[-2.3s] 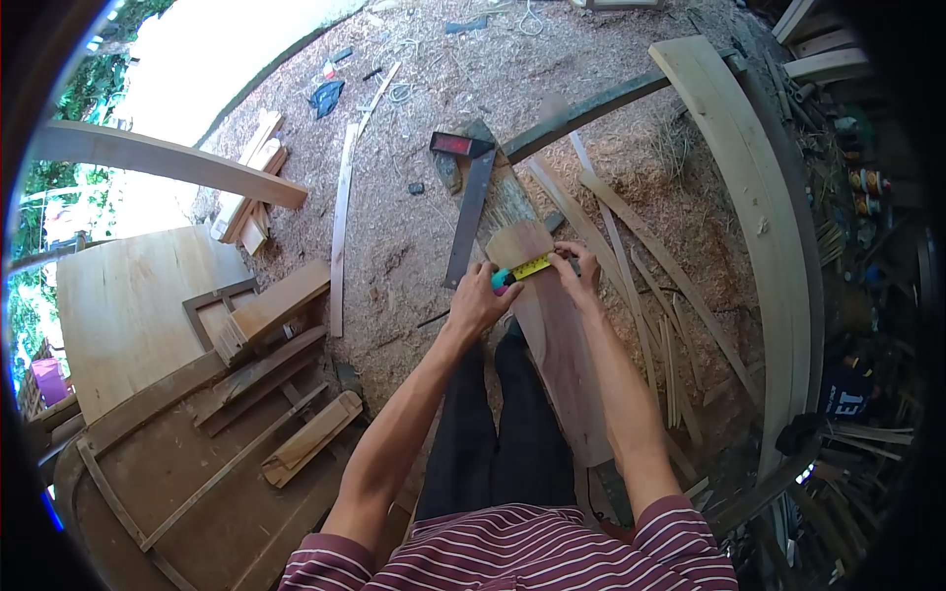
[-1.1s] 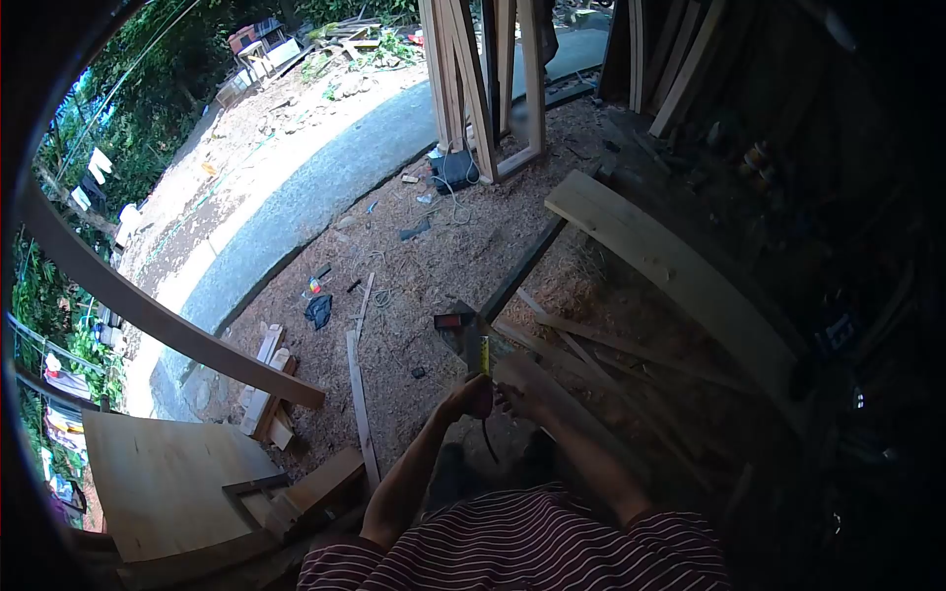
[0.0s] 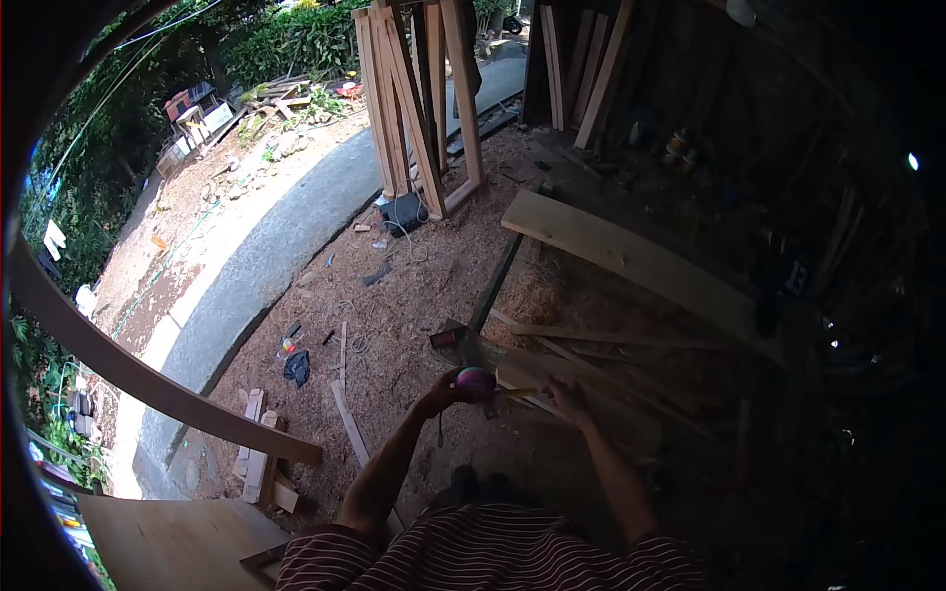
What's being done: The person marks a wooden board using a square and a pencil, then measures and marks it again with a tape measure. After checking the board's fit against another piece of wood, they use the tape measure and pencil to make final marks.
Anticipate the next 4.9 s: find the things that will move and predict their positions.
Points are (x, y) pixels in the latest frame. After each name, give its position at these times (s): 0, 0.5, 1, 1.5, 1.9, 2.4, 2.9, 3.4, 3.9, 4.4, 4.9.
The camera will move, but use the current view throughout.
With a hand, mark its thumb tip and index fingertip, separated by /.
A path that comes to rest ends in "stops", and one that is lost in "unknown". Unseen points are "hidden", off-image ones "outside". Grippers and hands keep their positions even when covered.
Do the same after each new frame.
pink and teal tape measure: (475, 384) (519, 366) (519, 327) (531, 331) (548, 361) (543, 354) (538, 351) stops
left hand: (476, 396)/(475, 371) (516, 374)/(519, 348) (515, 354)/(508, 343) (523, 345)/(524, 339) (519, 391)/(509, 387) (511, 387)/(506, 390) stops
right hand: (547, 377)/(545, 385) (525, 364)/(521, 372) (525, 322)/(523, 325) (532, 328)/(534, 322) (543, 352)/(560, 348) (536, 349)/(553, 346) (531, 342)/(547, 342) (537, 346)/(551, 343) (537, 347)/(551, 342) (533, 344)/(548, 339) (531, 341)/(545, 340)

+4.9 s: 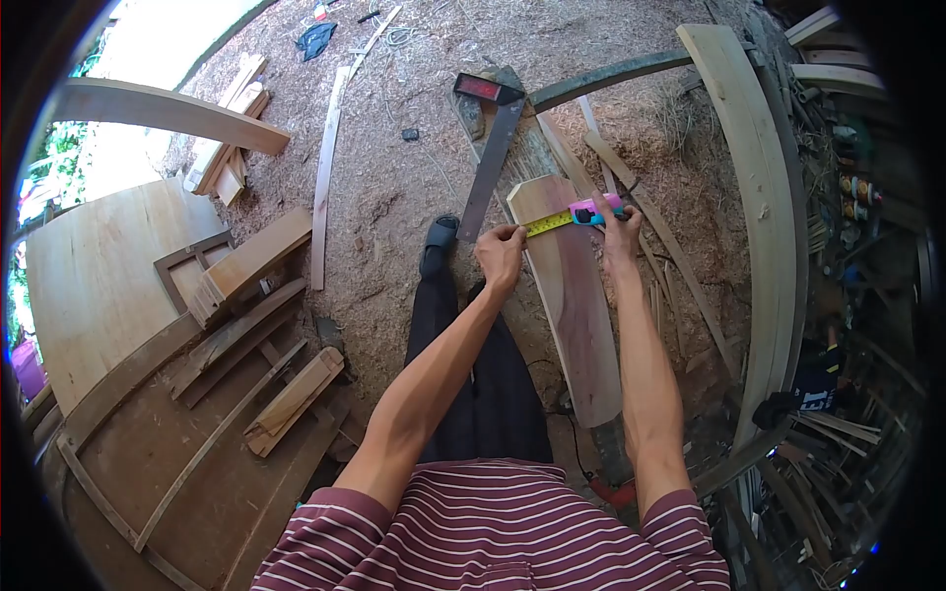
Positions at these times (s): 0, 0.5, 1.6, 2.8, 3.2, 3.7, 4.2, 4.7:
dark pencil: (621, 216) (618, 206) (617, 199) (621, 202) (621, 204) (619, 210) (604, 262) (577, 254)
right hand: (597, 196)/(615, 206) (592, 187)/(614, 197) (589, 182)/(618, 191) (591, 185)/(615, 193) (591, 187)/(616, 193) (629, 193)/(628, 197) (579, 244)/(579, 240) (550, 233)/(556, 234)

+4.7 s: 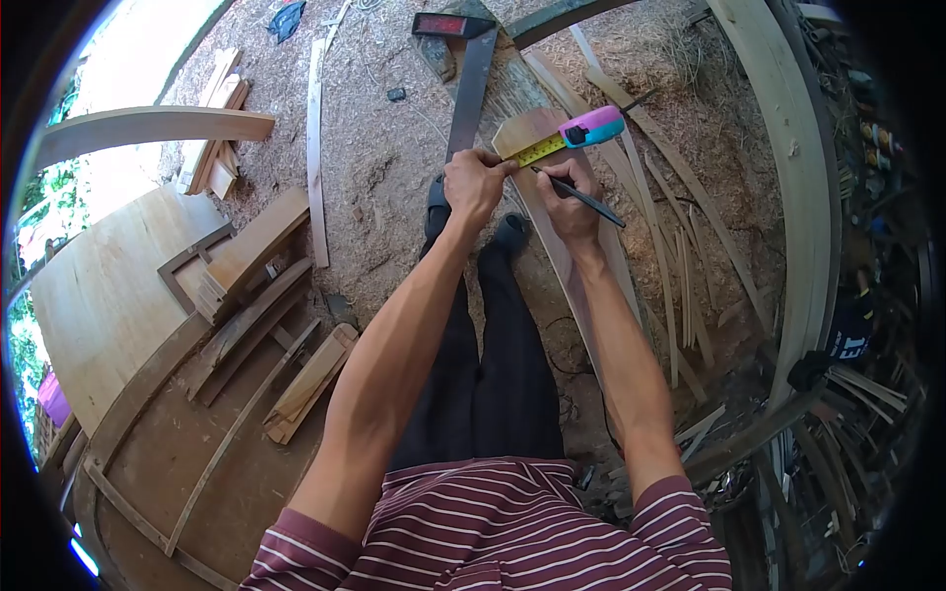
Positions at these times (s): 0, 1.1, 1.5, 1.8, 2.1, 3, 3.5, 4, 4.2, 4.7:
dark pencil: (579, 197) (576, 199) (575, 198) (573, 198) (573, 199) (595, 211) (581, 203) (578, 203) stops
right hand: (543, 173)/(551, 174) (539, 171)/(547, 172) (538, 176)/(547, 174) (538, 176)/(547, 174) (537, 176)/(546, 173) (565, 173)/(563, 166) (543, 172)/(550, 173) (540, 173)/(546, 171) (539, 174)/(546, 170) (532, 174)/(540, 171)

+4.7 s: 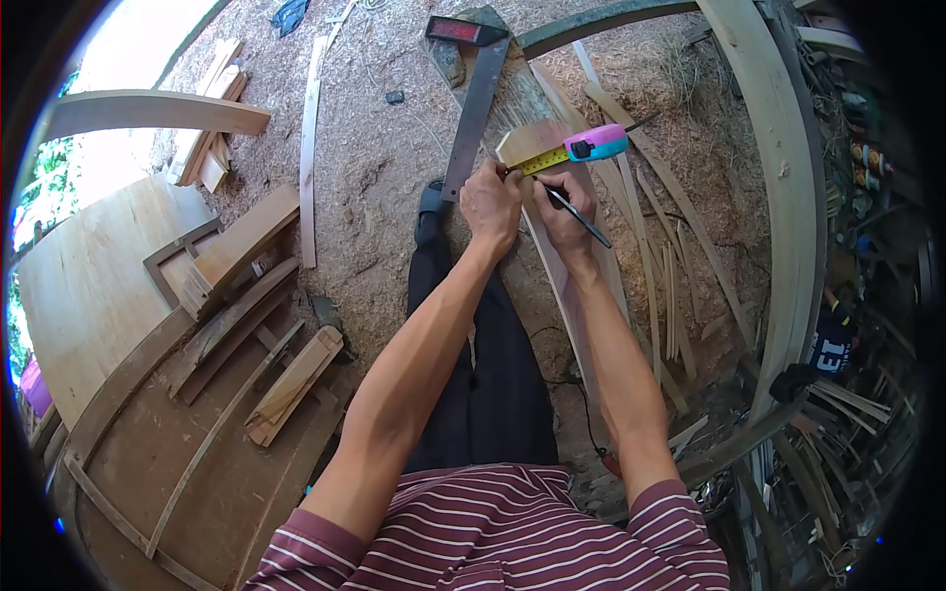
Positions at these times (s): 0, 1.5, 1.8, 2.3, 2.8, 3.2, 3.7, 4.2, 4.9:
pink and teal tape measure: (596, 143) hidden (596, 143) (587, 144) (594, 172) (575, 206) (553, 198) (589, 286) (587, 433)
dark pencil: (573, 213) (574, 210) (583, 216) (603, 173) (601, 177) (587, 194) (570, 194) (622, 312) (588, 446)
right hand: (537, 184)/(545, 181) (537, 181)/(544, 181) (548, 180)/(550, 177) (574, 139)/(609, 113) (575, 166)/(609, 154) (562, 186)/(601, 195) (558, 181)/(585, 199) (637, 287)/(597, 273) (599, 462)/(603, 442)

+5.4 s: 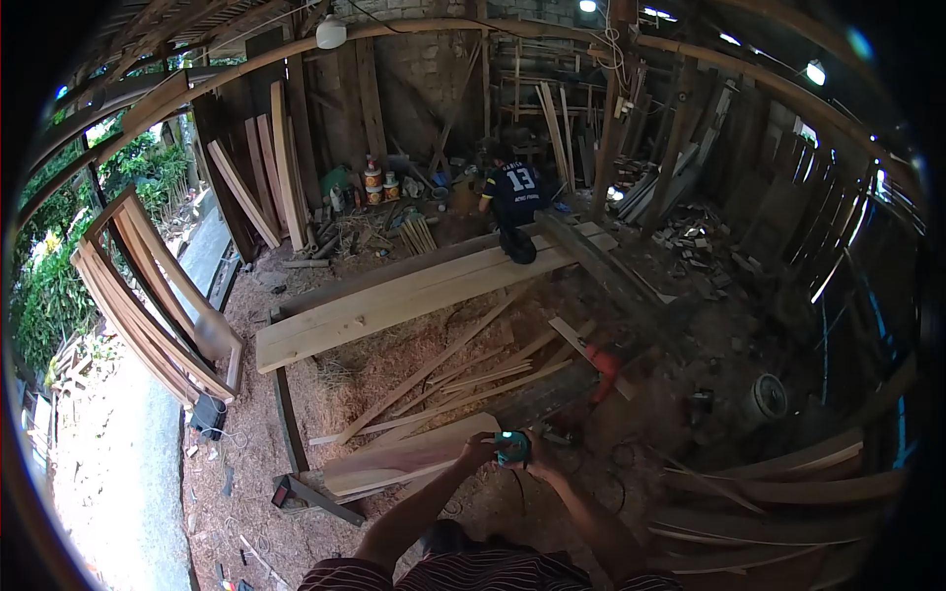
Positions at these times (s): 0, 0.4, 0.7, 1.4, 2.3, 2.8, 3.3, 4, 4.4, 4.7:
pink and teal tape measure: (511, 448) (517, 434) (526, 407) (553, 410) (552, 393) (559, 385) (558, 396) stops
dark pencil: (526, 452) (529, 442) (538, 415) (557, 416) (554, 395) (564, 381) (573, 380) hidden hidden hidden
left hand: (506, 441)/(498, 437) (513, 427)/(505, 422) (525, 401)/(517, 398) (554, 406)/(543, 401) (554, 391)/(539, 387) (561, 376)/(558, 376) (559, 381)/(560, 379) (541, 419)/(540, 414) (452, 557)/(455, 561) (434, 564)/(434, 565)
right hand: (503, 466)/(514, 432) (508, 452)/(521, 420) (517, 424)/(530, 395) (548, 420)/(566, 398) (558, 401)/(560, 374) (574, 384)/(572, 380) (581, 381)/(581, 378) (575, 401)/(572, 395) (585, 468)/(588, 469) (543, 471)/(546, 470)

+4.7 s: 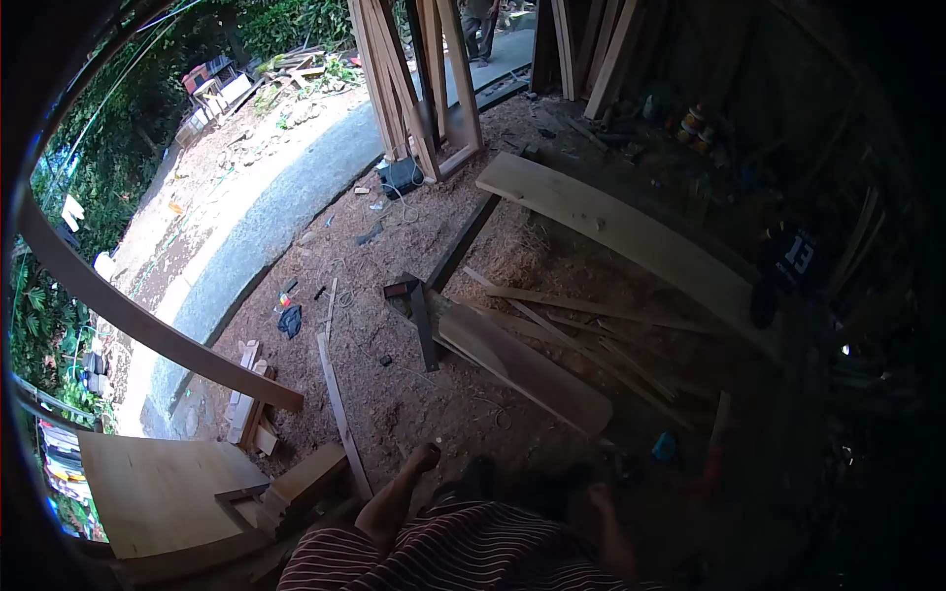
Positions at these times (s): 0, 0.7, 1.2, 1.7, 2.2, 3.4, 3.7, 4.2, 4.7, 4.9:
reddish wooden board with cut corners: (522, 368) (517, 366) (519, 366) (520, 371) (525, 366) (487, 242) (474, 231) (468, 243) (452, 241) (453, 245)
left hand: (439, 454)/(438, 453) (460, 380)/(461, 364) (481, 373)/(505, 334) (516, 396)/(551, 364) (543, 401)/(576, 364) (483, 177)/(469, 156) (480, 163)/(490, 148) (474, 168)/(474, 150) (448, 162)/(444, 150) (450, 160)/(434, 156)
right hand: (585, 486)/(587, 488) (575, 415)/(593, 393) (555, 411)/(582, 380) (571, 420)/(607, 393) (587, 427)/(611, 383) (505, 195)/(523, 151) (476, 192)/(506, 147) (474, 195)/(484, 182) (429, 247)/(447, 188) (433, 258)/(447, 194)

